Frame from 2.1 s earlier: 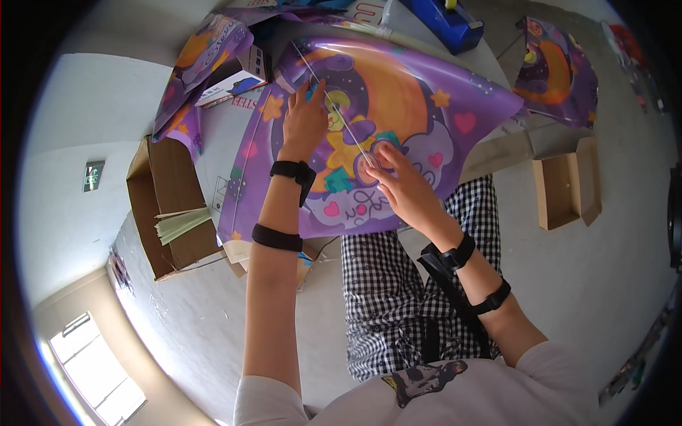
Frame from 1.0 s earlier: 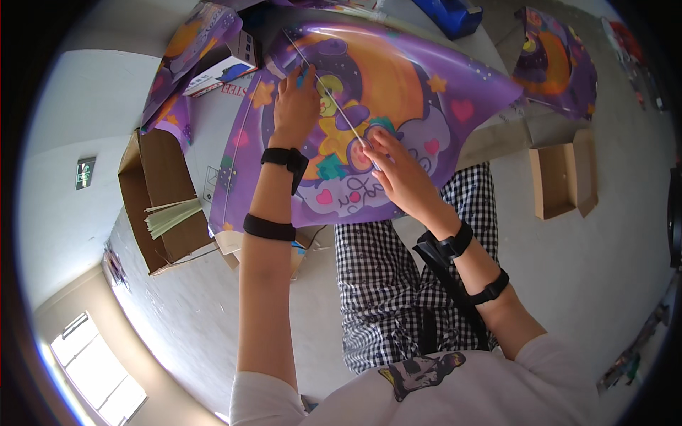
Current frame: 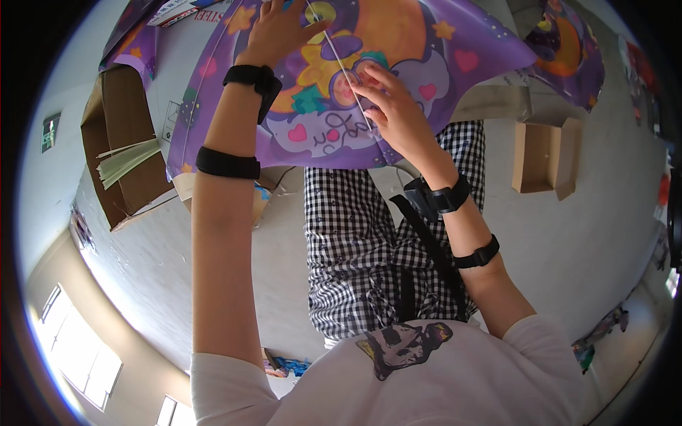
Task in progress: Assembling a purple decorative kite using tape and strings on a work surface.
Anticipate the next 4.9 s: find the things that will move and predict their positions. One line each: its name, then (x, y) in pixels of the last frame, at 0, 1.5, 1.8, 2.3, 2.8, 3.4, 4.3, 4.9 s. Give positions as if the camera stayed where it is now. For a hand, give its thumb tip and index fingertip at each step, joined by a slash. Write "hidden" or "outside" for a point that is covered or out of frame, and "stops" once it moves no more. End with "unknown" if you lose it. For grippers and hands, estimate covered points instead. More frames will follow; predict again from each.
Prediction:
thin white kite rod: (335, 53) (337, 52) (341, 51) (340, 53) (342, 47) (342, 47) (341, 49) (329, 36)
left hand: (328, 23)/outside (331, 40)/outside (334, 39)/outside (337, 37)/outside (338, 35)/outside (338, 35)/outside (332, 37)/outside (332, 42)/outside
right hand: (367, 110)/(355, 86) (360, 111)/(375, 112) (366, 108)/(377, 108) (368, 110)/(378, 110) (371, 106)/(382, 107) (370, 106)/(380, 107) (394, 150)/(387, 137) (395, 109)/(394, 87)

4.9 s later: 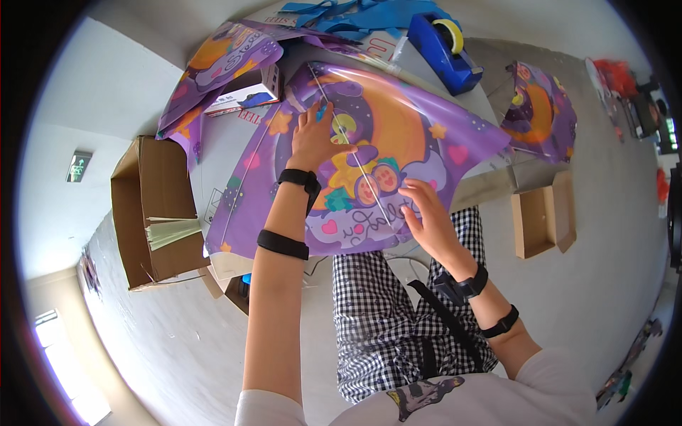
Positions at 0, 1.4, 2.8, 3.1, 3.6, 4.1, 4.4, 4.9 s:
thin white kite rod: (350, 146) (347, 144) (351, 150) (351, 149) (351, 149) (350, 149) (341, 153) (334, 153)
right hand: (407, 208)/(405, 190) (372, 190)/(381, 188) (388, 209)/(394, 200) (387, 210)/(395, 200) unknown

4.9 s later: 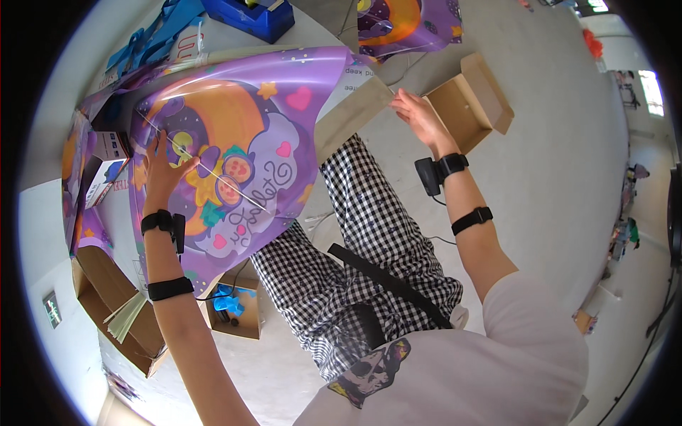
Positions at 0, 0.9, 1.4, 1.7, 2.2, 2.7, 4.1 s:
strip of clear tape: (386, 94) (388, 92) (420, 120) (423, 78) (422, 129) (419, 131) hidden
left hand: (194, 160)/(163, 130) (195, 159)/(162, 130) (204, 156)/(166, 126) (204, 157)/(166, 125) (202, 154)/(166, 122) (202, 153)/(165, 122) (166, 140)/(143, 136)
right hand: (402, 88)/(396, 92) (398, 102)/(395, 104) (421, 87)/(417, 88) (447, 91)/(442, 92) (477, 85)/(473, 90) (477, 87)/(474, 94) (616, 174)/(607, 176)

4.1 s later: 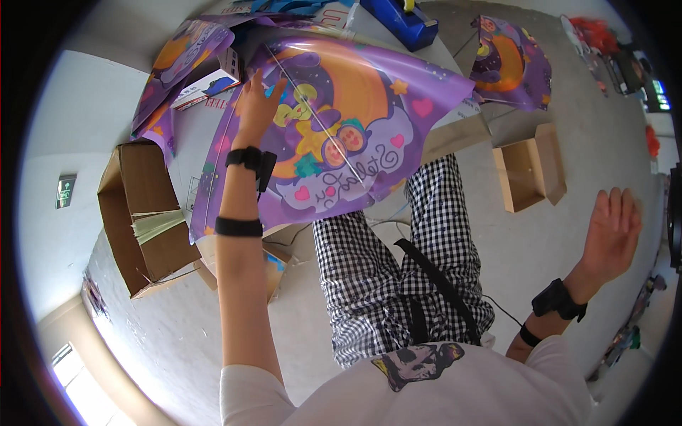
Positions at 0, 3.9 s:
right hand: (637, 223)/(632, 227) (385, 208)/(383, 208)

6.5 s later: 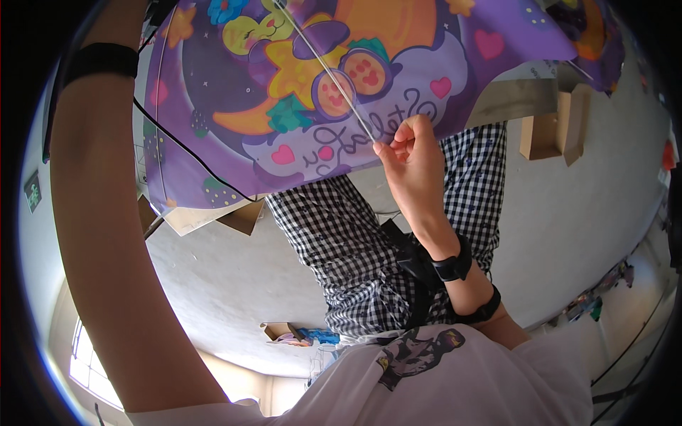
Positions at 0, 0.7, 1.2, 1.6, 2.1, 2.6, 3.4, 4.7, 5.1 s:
strip of clear tape: (336, 85) (335, 81) (320, 60) (283, 6) (286, 11) (292, 18) (303, 29) (319, 45) (322, 43)

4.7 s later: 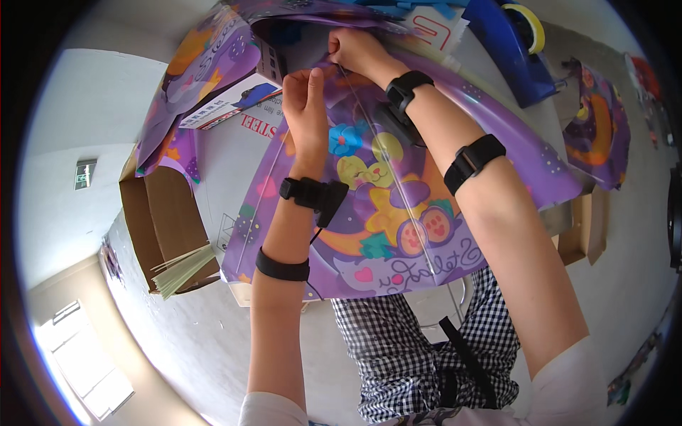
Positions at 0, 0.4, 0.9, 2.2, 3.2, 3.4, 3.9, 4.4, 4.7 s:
strip of clear tape: (394, 181) (396, 179) (399, 205) (409, 190) (406, 192) (406, 191) (406, 190) (409, 193) (410, 195)
left hand: (315, 70)/(316, 75) (350, 105)/(339, 103) (435, 313)/(431, 308) (423, 354)/(395, 335) outside outside outside (320, 2)/outside (325, 10)/outside
right hand: (330, 55)/(330, 49) (325, 59)/(332, 51) (332, 46)/(332, 46) (356, 87)/(355, 84) (375, 95)/(350, 89) (372, 99)/(352, 92) (367, 106)/(355, 93) (385, 99)/(352, 92) (390, 117)/(356, 89)

